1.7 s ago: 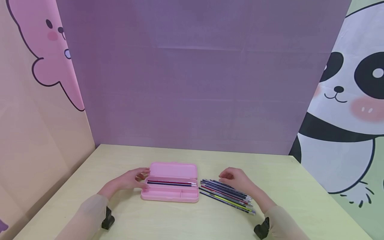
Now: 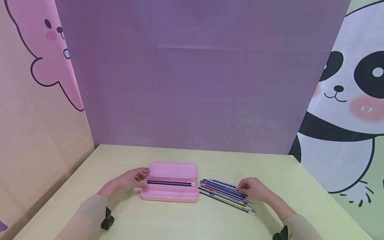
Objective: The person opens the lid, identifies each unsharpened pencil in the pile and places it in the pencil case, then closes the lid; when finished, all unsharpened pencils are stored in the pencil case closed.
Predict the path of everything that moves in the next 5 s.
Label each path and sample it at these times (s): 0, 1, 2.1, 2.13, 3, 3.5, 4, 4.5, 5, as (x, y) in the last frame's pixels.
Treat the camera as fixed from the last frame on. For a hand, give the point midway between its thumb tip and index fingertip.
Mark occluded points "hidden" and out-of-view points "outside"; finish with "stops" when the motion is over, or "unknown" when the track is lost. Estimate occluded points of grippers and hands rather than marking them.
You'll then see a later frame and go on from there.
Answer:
dark blue pencil: (226, 187) (225, 187) (222, 179) (222, 179) (206, 180) (197, 179) (189, 181) (182, 184) (175, 185)
right hand: (244, 189) (245, 190) (243, 180) (243, 179) (228, 177) (219, 177) (211, 178) (203, 180) (197, 181)

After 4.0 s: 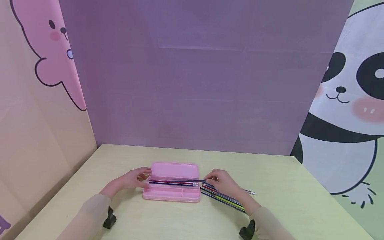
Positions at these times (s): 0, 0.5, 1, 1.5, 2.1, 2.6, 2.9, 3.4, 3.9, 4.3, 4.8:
dark blue pencil: (191, 181) (183, 184) (177, 185) (174, 185) stops
right hand: (212, 178) (204, 180) (198, 181) (194, 182) (192, 182) (192, 182) (193, 180) (198, 176) (206, 176) (212, 178) (219, 181)

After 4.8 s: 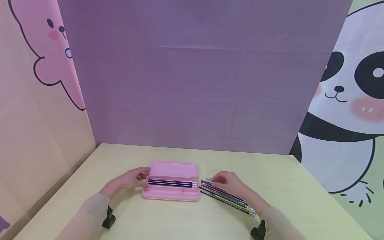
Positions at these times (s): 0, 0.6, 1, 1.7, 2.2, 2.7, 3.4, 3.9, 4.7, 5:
dark blue pencil: hidden hidden hidden (227, 191) (227, 191) (227, 190) (224, 182) (218, 180) (206, 178) (202, 178)
right hand: (218, 180) (227, 184) (232, 187) (239, 190) (240, 191) (242, 192) (242, 184) (237, 181) (227, 180) (223, 179)

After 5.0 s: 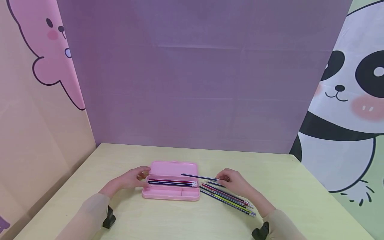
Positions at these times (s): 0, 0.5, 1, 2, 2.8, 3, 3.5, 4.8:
dark blue pencil: (202, 177) (194, 177) (186, 178) (175, 182) stops
right hand: (223, 178) (215, 178) (208, 178) (197, 182) (191, 182) (190, 182) (191, 183) (205, 174)

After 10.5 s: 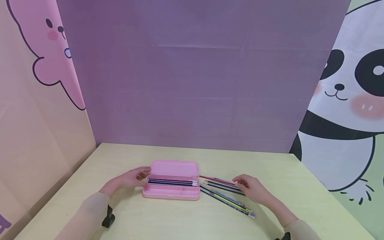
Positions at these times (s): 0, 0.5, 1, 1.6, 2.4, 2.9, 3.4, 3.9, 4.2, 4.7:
red pencil: (220, 181) (214, 180) (205, 178) (195, 175) (182, 176) (176, 180) (173, 180) stops
right hand: (240, 181) (234, 180) (225, 178) (216, 176) (203, 175) (197, 176) (193, 177) stops

